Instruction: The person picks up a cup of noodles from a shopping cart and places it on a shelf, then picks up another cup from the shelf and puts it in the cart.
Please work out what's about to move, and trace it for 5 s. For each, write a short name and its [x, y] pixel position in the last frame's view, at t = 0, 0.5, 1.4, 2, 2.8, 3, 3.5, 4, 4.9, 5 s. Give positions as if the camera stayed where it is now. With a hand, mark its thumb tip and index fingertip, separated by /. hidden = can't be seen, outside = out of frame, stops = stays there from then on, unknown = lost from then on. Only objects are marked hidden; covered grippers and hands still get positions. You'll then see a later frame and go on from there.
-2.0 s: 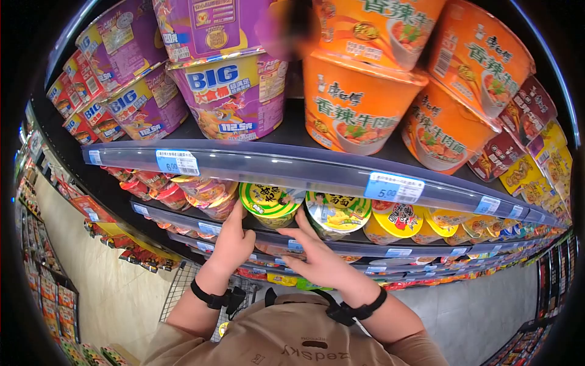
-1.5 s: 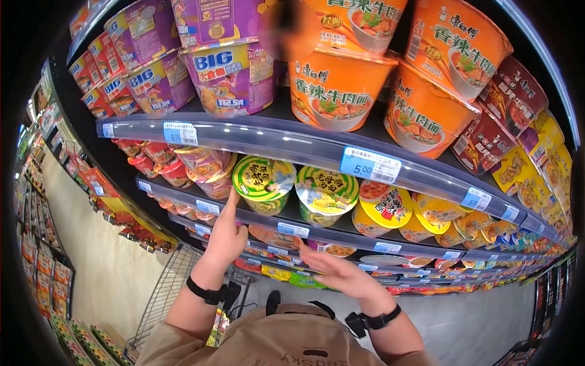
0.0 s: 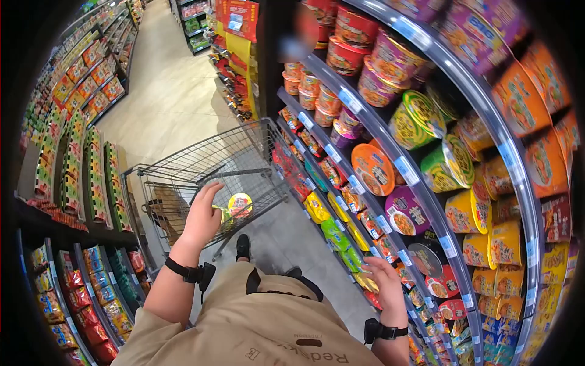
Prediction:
green and yellow noodle cup: [223, 216] [223, 216] [222, 227] [231, 192] [374, 272] [389, 267] [381, 249] [416, 155] [424, 123] [419, 119]
left hand: [213, 210]/[222, 187] [177, 210]/[177, 197] [198, 220]/[201, 218] [198, 200]/[203, 152] [384, 294]/[396, 249] [390, 303]/[404, 254] [389, 253]/[393, 226] [417, 165]/[414, 137] [415, 113]/[419, 92] [411, 109]/[418, 91]
right hand: [374, 269]/[368, 260] [277, 201]/[273, 197] [215, 215]/[220, 211] [247, 175]/[239, 178] [397, 317]/[407, 272] [389, 307]/[427, 278] [415, 284]/[411, 235] [432, 182]/[463, 163] [438, 130]/[456, 130] [437, 132]/[453, 127]

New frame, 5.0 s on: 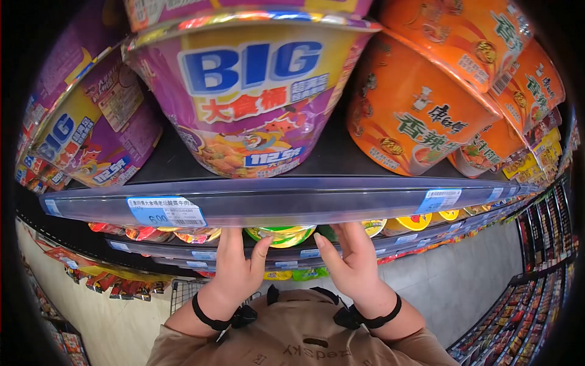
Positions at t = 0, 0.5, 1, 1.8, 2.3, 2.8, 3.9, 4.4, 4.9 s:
green and yellow noodle cup: [282, 232] [280, 229] [282, 211] stops
left hand: [266, 238]/[249, 206] [265, 250]/[241, 206] [262, 291]/[243, 245] outside outside outside outside [241, 351]/[241, 348] [218, 365]/[218, 359]
right hand: [316, 241]/[325, 207] [324, 251]/[326, 209] [373, 285]/[371, 238] [404, 315]/[393, 313] [371, 344]/[359, 343] outside [220, 354]/[220, 352] [238, 343]/[242, 335] [227, 344]/[232, 337]

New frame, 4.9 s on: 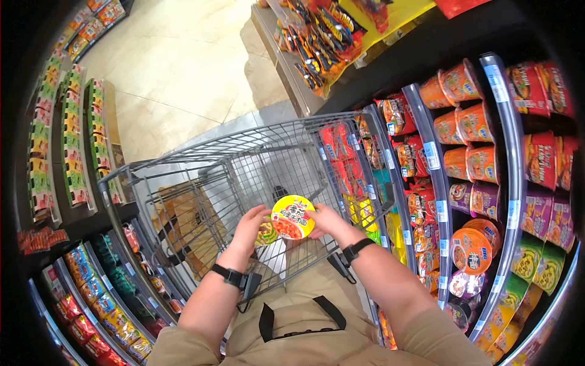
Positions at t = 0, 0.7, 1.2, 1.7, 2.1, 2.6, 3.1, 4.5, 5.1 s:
yellow tomato beef noodle cup: [293, 218] [249, 350] outside outside [477, 364] [517, 336] [513, 330] [518, 325] [518, 325]
left hand: [263, 215]/[265, 206] outside/[198, 333] outside outside outside/[494, 345] [498, 344]/[521, 317] [505, 334]/[522, 318] [499, 343]/[509, 337] outside
right hand: [304, 212]/[309, 210] [300, 327]/[291, 331] outside outside outside/[470, 360] [491, 365]/[509, 351] [493, 358]/[510, 345] [488, 352]/[495, 339] outside

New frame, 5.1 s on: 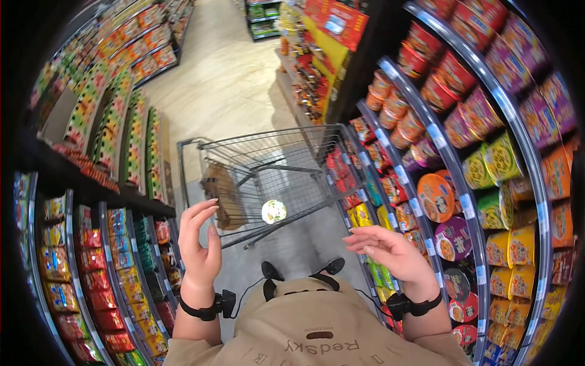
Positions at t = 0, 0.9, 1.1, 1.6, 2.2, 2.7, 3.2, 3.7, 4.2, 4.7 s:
green and yellow noodle cup: [273, 211] [273, 211] [273, 211] [273, 211] [275, 209] [258, 181] [200, 189] [224, 230] [399, 234] [495, 267]
left hand: [210, 226]/[213, 210] [172, 214]/[171, 200] [190, 191]/[191, 176] [259, 202]/[258, 201] [269, 207]/[259, 205] [241, 177]/[242, 168] [193, 203]/[182, 169] [195, 243]/[212, 195] [371, 245]/[382, 188] [466, 294]/[496, 235]
right hand: [366, 252]/[352, 233] [256, 214]/[252, 205] [265, 184]/[258, 179] [280, 202]/[284, 204] [281, 214]/[288, 214] [267, 179]/[269, 182] [227, 171]/[223, 183] [240, 260]/[246, 225] [399, 267]/[407, 232] [481, 304]/[497, 281]

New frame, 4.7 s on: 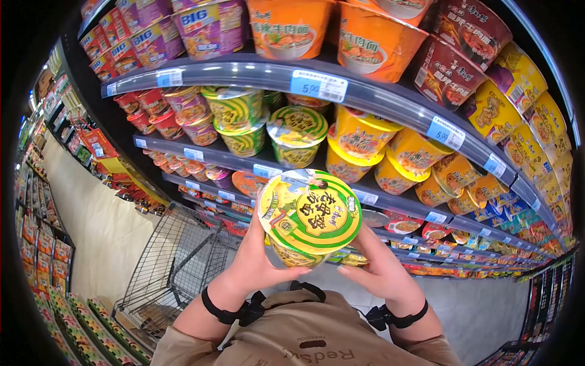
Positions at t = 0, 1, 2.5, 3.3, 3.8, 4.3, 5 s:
green and yellow noodle cup: [308, 218] [293, 125] [292, 117] stops
left hand: [307, 273]/[265, 193] [292, 168]/[255, 112] [249, 204]/[247, 177] [175, 258]/[171, 243] [141, 302]/[134, 290] outside/[123, 363] outside
right hand: [335, 270]/[341, 218] [334, 202]/[325, 141] [396, 263]/[387, 240] [357, 249]/[346, 240] [333, 278]/[323, 270] [249, 354]/[240, 346] outside

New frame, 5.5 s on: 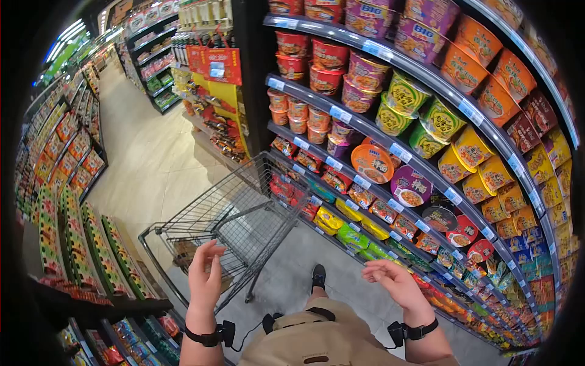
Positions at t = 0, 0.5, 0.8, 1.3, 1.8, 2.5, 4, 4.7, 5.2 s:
green and yellow noodle cup: [406, 94] [406, 94] [406, 94] [406, 94] [405, 97] [403, 119] [178, 254] [211, 247] [241, 249]
left hand: [217, 258]/[215, 243] [320, 169]/[322, 152] [369, 149]/[375, 134] [387, 102]/[385, 85] [386, 106]/[389, 88] [382, 145]/[381, 116] [178, 281]/[167, 259] [212, 260]/[213, 256] [244, 259]/[247, 261]
right hand: [375, 275]/[368, 265] [438, 213]/[434, 200] [439, 194]/[435, 174] [426, 136]/[423, 112] [416, 127]/[416, 105] [430, 167]/[422, 146] [212, 260]/[200, 240] [219, 236]/[219, 236] [241, 240]/[244, 241]

